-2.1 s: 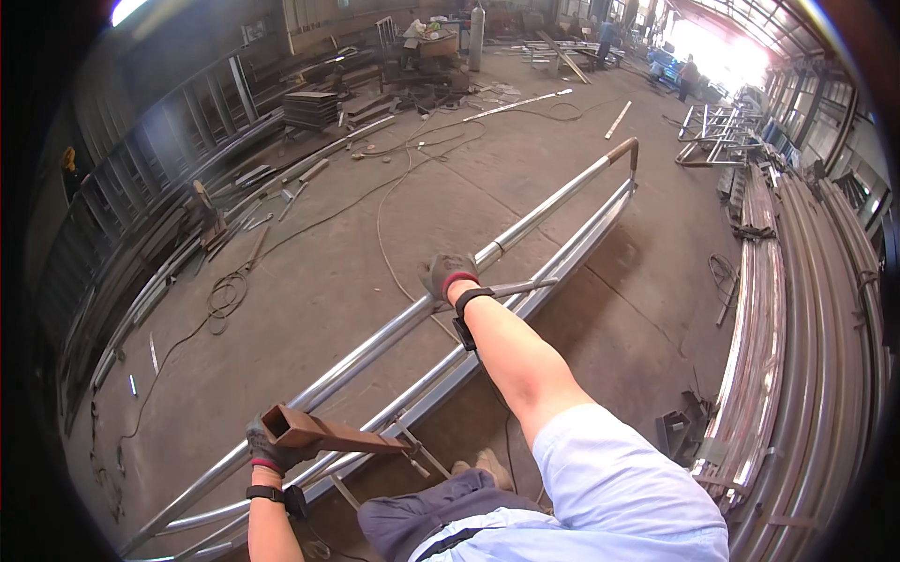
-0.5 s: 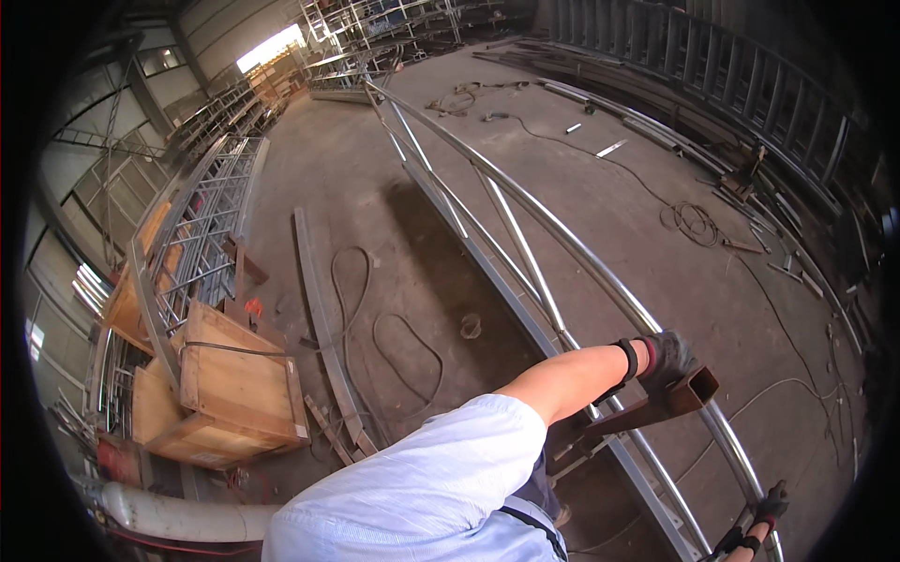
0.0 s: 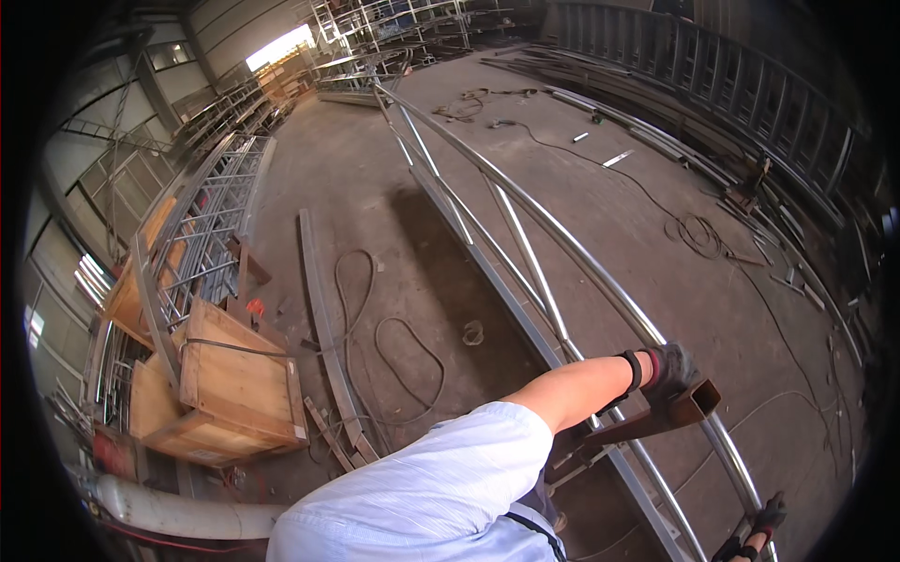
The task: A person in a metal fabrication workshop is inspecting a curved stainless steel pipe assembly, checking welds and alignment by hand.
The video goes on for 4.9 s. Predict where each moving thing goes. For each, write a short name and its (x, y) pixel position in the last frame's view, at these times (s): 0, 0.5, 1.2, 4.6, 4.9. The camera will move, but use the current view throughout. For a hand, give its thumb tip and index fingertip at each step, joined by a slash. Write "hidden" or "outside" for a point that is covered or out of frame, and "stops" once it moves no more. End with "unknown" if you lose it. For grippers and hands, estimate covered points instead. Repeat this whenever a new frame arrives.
right hand: (784, 489)/(771, 505) (779, 492)/(771, 504) (754, 529)/(768, 517) (772, 482)/(761, 495) (773, 481)/(760, 495)

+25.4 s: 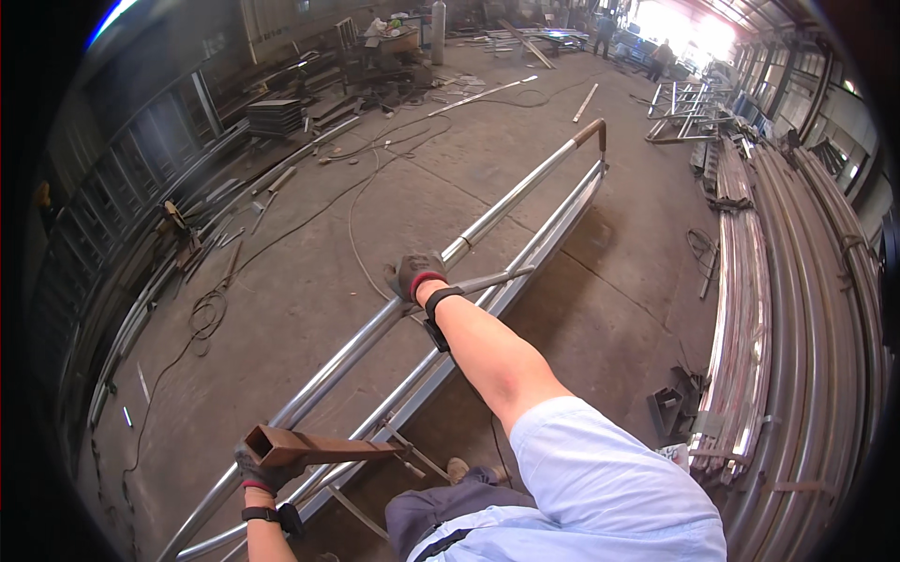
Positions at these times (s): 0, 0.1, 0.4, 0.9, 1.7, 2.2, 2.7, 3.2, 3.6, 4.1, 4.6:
right hand: (390, 270)/(405, 273) (392, 270)/(406, 272) (391, 272)/(406, 274) (390, 267)/(406, 269) (392, 266)/(404, 268) (400, 273)/(407, 273) (306, 266)/(303, 263) (173, 317)/(166, 313) (167, 302)/(163, 299) (248, 207)/(240, 204) (366, 216)/(372, 214)

